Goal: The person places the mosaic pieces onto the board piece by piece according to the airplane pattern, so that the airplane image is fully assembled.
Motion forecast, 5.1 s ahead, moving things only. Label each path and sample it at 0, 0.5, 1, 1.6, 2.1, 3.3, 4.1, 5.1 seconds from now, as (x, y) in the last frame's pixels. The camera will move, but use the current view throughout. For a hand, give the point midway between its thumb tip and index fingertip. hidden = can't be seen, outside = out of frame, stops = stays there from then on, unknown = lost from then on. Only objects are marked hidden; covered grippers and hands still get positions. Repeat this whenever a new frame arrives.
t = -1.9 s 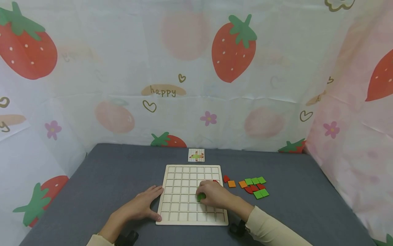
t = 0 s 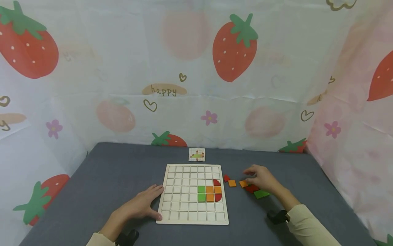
green square tile: (262, 179) (262, 179) (262, 179) (262, 178) (262, 178) (260, 176) (250, 174) (231, 172)
right hand: (239, 173) (248, 174) (253, 176) (253, 176) (253, 177) (250, 174) (242, 171) (225, 171)

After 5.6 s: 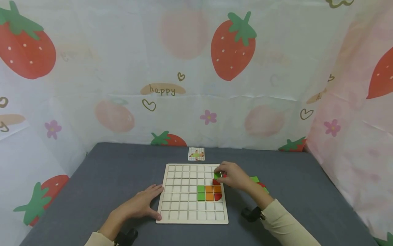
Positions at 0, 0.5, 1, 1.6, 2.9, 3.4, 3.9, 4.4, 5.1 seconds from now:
green square tile: (217, 176) (206, 180) (197, 184) (193, 187) stops
right hand: (212, 173) (201, 178) (193, 182) (189, 184) (189, 185) (197, 181) (216, 179) (232, 180) (249, 187)

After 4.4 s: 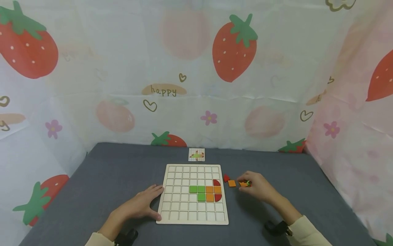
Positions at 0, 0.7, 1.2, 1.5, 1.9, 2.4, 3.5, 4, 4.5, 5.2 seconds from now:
green square tile: (265, 192) (265, 192) (264, 191) (265, 192) (266, 192) (267, 193) (267, 193) (264, 191) (256, 190) (240, 188)
right hand: (233, 181) (249, 188) (253, 190) (254, 191) (255, 191) (257, 191) (257, 192) (253, 189) (246, 188) (232, 185)

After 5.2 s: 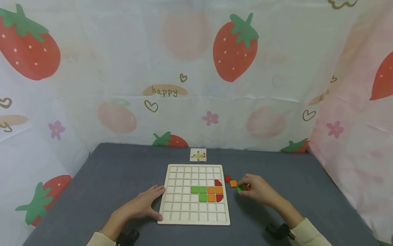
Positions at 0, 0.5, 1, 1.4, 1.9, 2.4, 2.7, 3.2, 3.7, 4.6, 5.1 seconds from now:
green square tile: (241, 189) (228, 187) (216, 186) (208, 186) (199, 189) (195, 193) (194, 194) (194, 194) stops
right hand: (233, 185) (221, 184) (210, 183) (202, 184) (194, 187) (190, 191) (190, 192) (190, 193) (191, 194) (195, 188) (216, 177)

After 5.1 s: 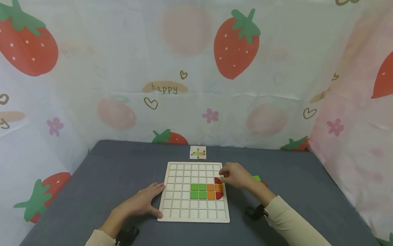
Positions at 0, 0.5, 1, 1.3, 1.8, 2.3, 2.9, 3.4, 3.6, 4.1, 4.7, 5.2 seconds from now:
green square tile: (257, 178) (257, 178) (257, 177) (257, 177) (257, 177) (257, 177) (257, 177) (256, 177) (256, 177) (254, 176) (245, 175) (235, 174)
right hand: (216, 175) (234, 171) (245, 174) (247, 175) (248, 176) (248, 175) (248, 175) (247, 175) (247, 175) (245, 173) (236, 173) (227, 171)

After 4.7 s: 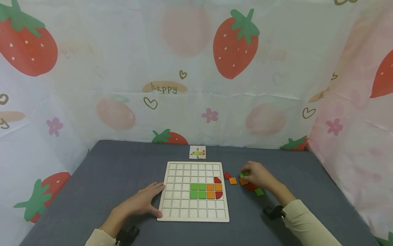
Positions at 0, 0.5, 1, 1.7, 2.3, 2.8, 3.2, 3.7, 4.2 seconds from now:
green square tile: (244, 174) (234, 173) (223, 174) (209, 174) (197, 177) (190, 179) (186, 181) stops
right hand: (236, 172) (226, 171) (216, 171) (203, 172) (192, 175) (185, 178) (182, 180) stops

